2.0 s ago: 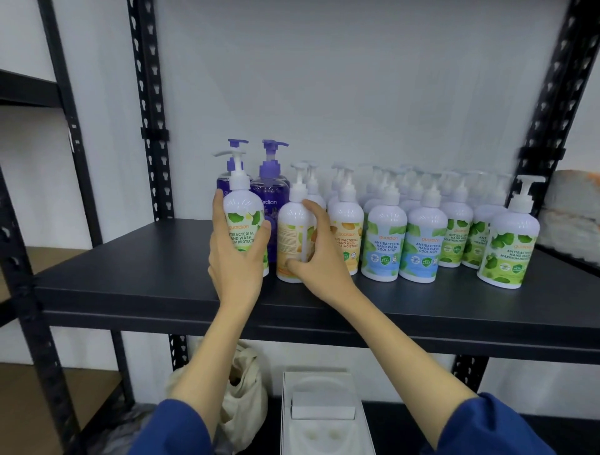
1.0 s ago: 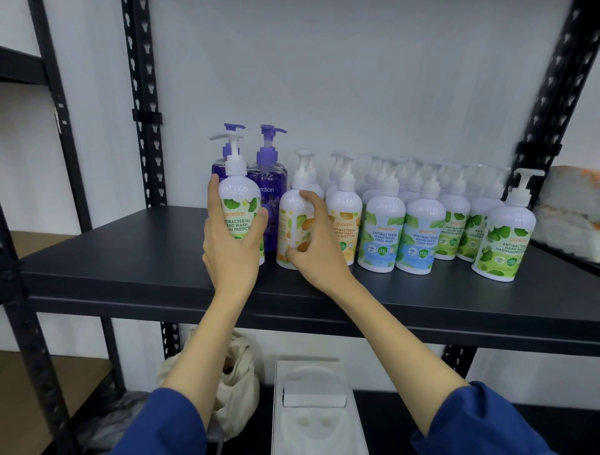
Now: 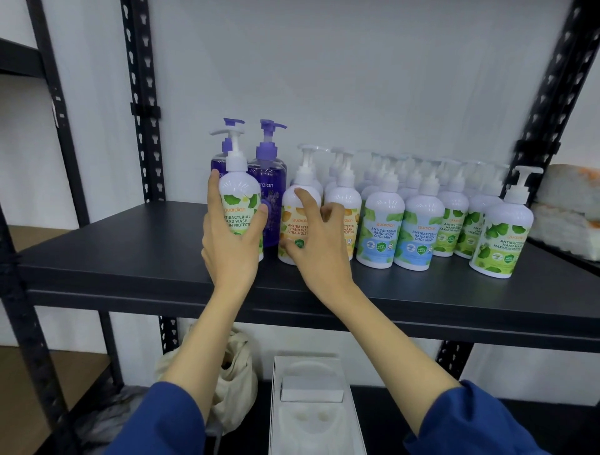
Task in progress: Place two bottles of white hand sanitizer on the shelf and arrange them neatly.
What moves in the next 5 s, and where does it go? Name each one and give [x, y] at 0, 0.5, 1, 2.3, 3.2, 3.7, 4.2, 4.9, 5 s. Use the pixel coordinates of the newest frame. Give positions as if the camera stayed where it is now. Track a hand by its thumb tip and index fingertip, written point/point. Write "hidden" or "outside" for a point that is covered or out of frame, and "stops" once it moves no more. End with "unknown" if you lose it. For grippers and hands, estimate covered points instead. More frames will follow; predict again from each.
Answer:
white pump bottle with yellow label: [299, 220] [303, 217] [303, 217] [317, 219] stops
white pump bottle with green label: [240, 209] [241, 210] [240, 211] [489, 233] [478, 232] [478, 231] [477, 231] [484, 234] [486, 236]
left hand: [262, 204]/[213, 172] [263, 205]/[213, 173] [263, 205]/[214, 174] [507, 237]/[471, 200] [478, 264]/[461, 192] [477, 263]/[464, 192] [472, 261]/[464, 194] [479, 263]/[470, 203] [475, 265]/[470, 225]
right hand: [286, 237]/[299, 188] [292, 236]/[302, 186] [291, 233]/[301, 186] [575, 305]/[560, 298] [576, 305]/[558, 297] stops

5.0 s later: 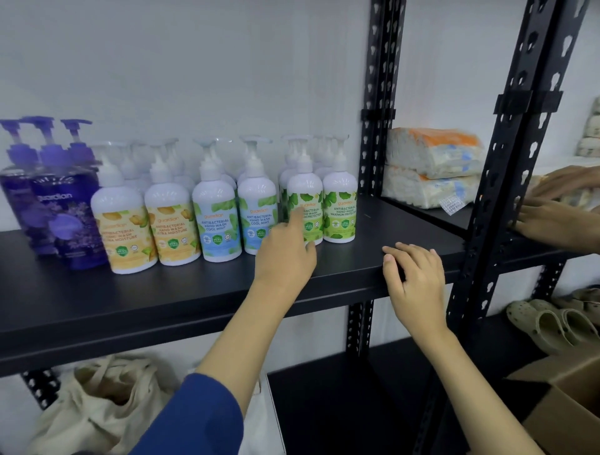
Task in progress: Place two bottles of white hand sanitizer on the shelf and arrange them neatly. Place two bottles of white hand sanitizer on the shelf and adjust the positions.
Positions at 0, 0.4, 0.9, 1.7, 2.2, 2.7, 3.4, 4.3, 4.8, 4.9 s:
white pump bottle with blue label: hidden hidden hidden outside outside outside outside outside outside [20, 254]
left hand: [309, 238]/[301, 199] [185, 287]/[178, 279] outside unknown
right hand: [390, 255]/[384, 252] [263, 288]/[255, 278] outside outside outside outside outside outside outside outside/[41, 185]

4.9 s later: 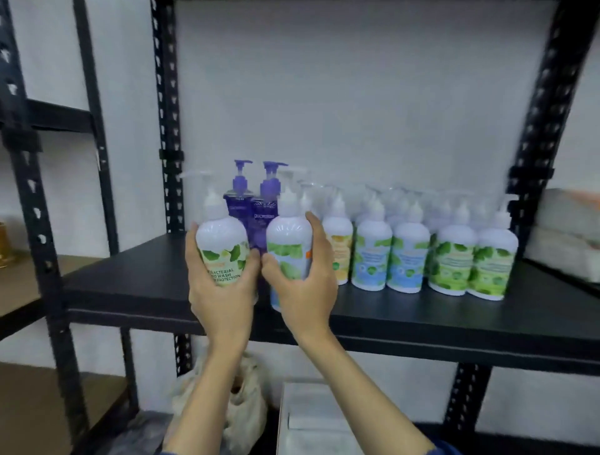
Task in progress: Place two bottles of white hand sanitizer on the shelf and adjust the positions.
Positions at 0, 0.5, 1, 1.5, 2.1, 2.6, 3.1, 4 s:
white pump bottle with green label: [224, 256] [348, 248] stops
white pump bottle with blue label: [290, 255] [435, 266] [434, 270] [422, 268] [422, 270] [418, 270] [431, 270] [428, 268]
left hand: [256, 252]/[196, 223] [378, 249]/[330, 213] [377, 253]/[329, 220] stops
right hand: [264, 257]/[303, 212] [412, 260]/[457, 229] [422, 290]/[454, 236] [405, 298]/[437, 233] [406, 297]/[440, 236] [396, 296]/[438, 235] [408, 296]/[440, 233] [412, 294]/[442, 236]

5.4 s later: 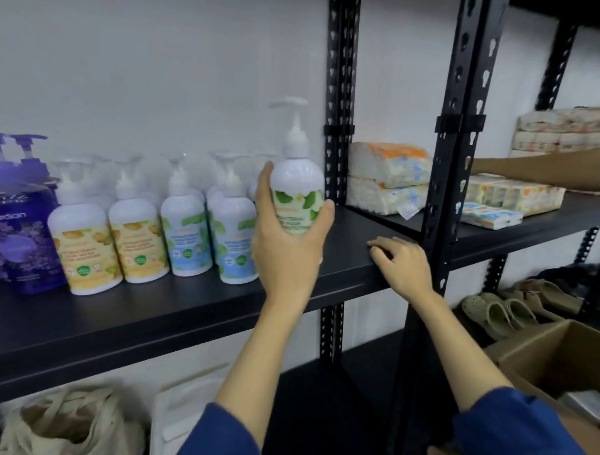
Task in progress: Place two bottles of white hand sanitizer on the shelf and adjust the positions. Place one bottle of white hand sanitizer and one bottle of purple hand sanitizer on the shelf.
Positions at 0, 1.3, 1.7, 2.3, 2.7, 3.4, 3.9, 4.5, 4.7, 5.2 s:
white pump bottle with green label: [298, 203] [328, 221] [325, 220] [326, 220] [327, 219] [328, 224] hidden hidden hidden hidden
left hand: [328, 201]/[272, 163] [347, 254]/[319, 190] [345, 248]/[316, 188] [345, 251]/[317, 188] [343, 251]/[316, 189] [284, 297]/[274, 281] outside unknown
right hand: [373, 245]/[367, 246] [379, 246]/[368, 245] [378, 247]/[368, 245] [379, 247]/[368, 245] [380, 246]/[368, 245] [344, 275]/[338, 269] outside unknown

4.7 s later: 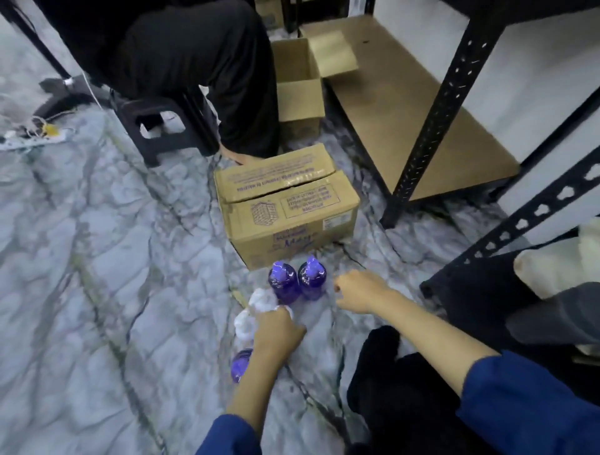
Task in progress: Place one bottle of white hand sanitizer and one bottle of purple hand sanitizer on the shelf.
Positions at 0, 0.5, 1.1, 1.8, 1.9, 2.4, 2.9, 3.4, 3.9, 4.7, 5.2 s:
white pump bottle with green label: [286, 316] [286, 316] [313, 315] [318, 305] [322, 296] [359, 229] [499, 68] hidden hidden hidden hidden
purple pump bottle: [312, 279] [312, 279] [327, 272] [353, 261] [363, 252] [413, 208] hidden hidden hidden hidden hidden
left hand: [295, 322]/[289, 323] [288, 320]/[286, 321] [328, 313]/[306, 300] [336, 297]/[316, 291] [341, 290]/[317, 278] [389, 230]/[351, 203] outside unknown
right hand: [341, 295]/[339, 288] [308, 299]/[320, 259] [318, 286]/[332, 254] [334, 270]/[357, 253] [345, 258]/[374, 239] [393, 204]/[444, 170] unknown

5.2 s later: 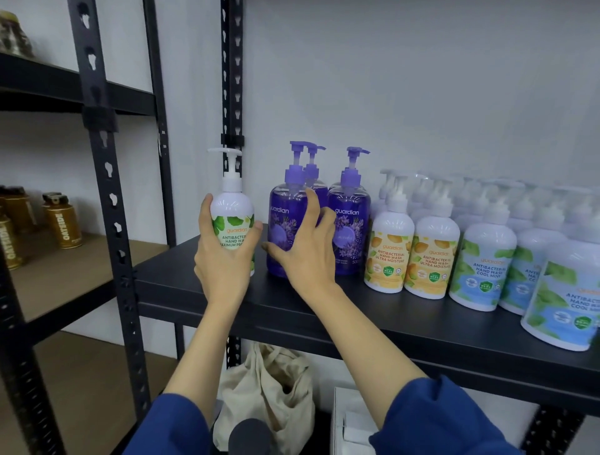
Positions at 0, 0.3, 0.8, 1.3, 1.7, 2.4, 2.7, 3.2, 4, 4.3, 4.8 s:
white pump bottle with green label: [232, 228] [232, 229] [234, 228] [234, 229] [235, 229] [238, 231] [304, 242] outside outside outside outside
purple pump bottle: [291, 228] [300, 226] [300, 226] [300, 224] [302, 222] [311, 218] [311, 218] [311, 218] hidden hidden hidden
left hand: [256, 221]/[208, 195] [256, 222]/[209, 196] [258, 223]/[210, 195] [258, 223]/[211, 196] [258, 223]/[211, 197] [261, 222]/[216, 198] [334, 230]/[282, 200] outside/[578, 228] outside outside outside
right hand: [266, 241]/[310, 188] [286, 237]/[324, 189] [281, 245]/[315, 190] [285, 242]/[319, 189] [287, 241]/[322, 190] [311, 253]/[317, 228] [430, 313]/[433, 324] outside outside stops

